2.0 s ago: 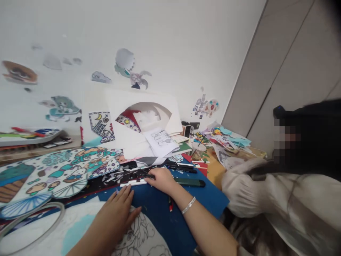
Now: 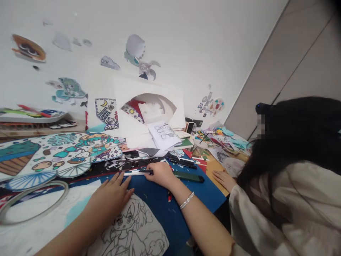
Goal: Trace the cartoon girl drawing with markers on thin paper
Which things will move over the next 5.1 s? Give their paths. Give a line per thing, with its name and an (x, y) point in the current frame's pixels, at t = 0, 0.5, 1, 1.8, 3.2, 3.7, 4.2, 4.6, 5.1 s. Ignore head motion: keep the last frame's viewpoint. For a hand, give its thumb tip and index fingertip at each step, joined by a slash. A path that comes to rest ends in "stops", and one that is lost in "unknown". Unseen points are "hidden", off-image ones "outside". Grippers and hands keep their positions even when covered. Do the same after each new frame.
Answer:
white marker with black grip: (136, 173) (140, 167) (144, 160) (148, 170) hidden (140, 151) (138, 127) (138, 129) (143, 131)
white marker with purple band: hidden hidden hidden (146, 190) (135, 179) (133, 176) stops
slim gray-blue pen: (147, 171) (150, 170) (154, 165) (165, 158) hidden (164, 135) (149, 133) (146, 131) (148, 133)
left hand: (129, 189)/(130, 177) (127, 184)/(122, 189) unknown
right hand: (145, 175)/(147, 170) (149, 172)/(149, 169) (150, 166)/(150, 165) (160, 156)/(157, 157) (192, 170)/(190, 170) (153, 141)/(151, 140) (141, 135)/(141, 139) (146, 140)/(143, 143) (148, 142)/(149, 146)

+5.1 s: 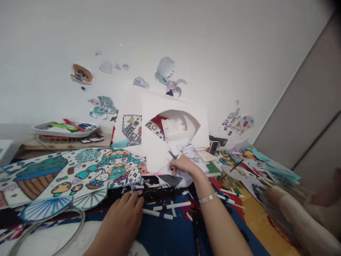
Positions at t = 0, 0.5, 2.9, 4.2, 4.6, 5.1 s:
white marker with black grip: (176, 161) (178, 159) outside outside outside outside
thin paper with cartoon girl drawing: (83, 243) (83, 243) outside outside outside outside
slim gray-blue pen: (173, 154) (174, 154) hidden (158, 232) stops
right hand: (172, 165)/(172, 170) (174, 163)/(174, 168) outside/(141, 254) outside outside outside/(139, 249)

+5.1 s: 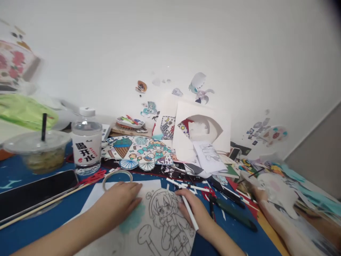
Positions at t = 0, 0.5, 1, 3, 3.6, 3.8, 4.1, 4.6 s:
white marker with black grip: (189, 212) (178, 196) (175, 202) (175, 210) (172, 207) (172, 206) stops
left hand: (137, 202)/(141, 190) (144, 198)/(140, 200) (145, 200)/(140, 203) (148, 202)/(141, 204) (148, 201)/(140, 203) stops
right hand: (181, 204)/(175, 197) (162, 195)/(163, 195) (161, 197)/(166, 207) (156, 213)/(167, 219) (158, 213)/(170, 210) (158, 209)/(170, 209) stops

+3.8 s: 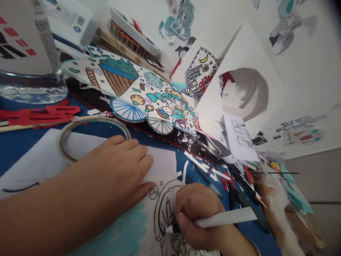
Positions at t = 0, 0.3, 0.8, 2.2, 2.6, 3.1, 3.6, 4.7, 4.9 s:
white marker with black grip: (212, 221) (211, 219) (212, 217) (213, 214) (215, 205) (212, 205) (212, 206) (211, 197) (210, 199)
right hand: (177, 211)/(206, 226) (177, 213)/(204, 225) (177, 211)/(206, 224) (180, 206)/(207, 218) (183, 195)/(203, 212) (181, 191)/(199, 210) (182, 196)/(205, 213) (179, 193)/(198, 205) (179, 192)/(199, 206)

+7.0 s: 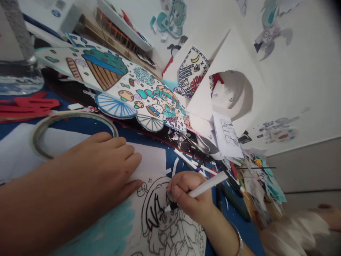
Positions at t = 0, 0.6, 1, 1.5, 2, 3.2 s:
white marker with black grip: (197, 191) (198, 192) (204, 188) (202, 186) (200, 187) (202, 182)
right hand: (169, 188)/(190, 200) (172, 189)/(190, 202) (178, 182)/(195, 198) (177, 178)/(193, 195) (174, 184)/(191, 197) (178, 179)/(192, 193)

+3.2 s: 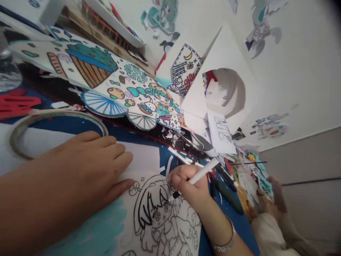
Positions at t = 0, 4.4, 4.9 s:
right hand: (172, 177)/(185, 190) (171, 166)/(178, 181) (168, 176)/(175, 189)

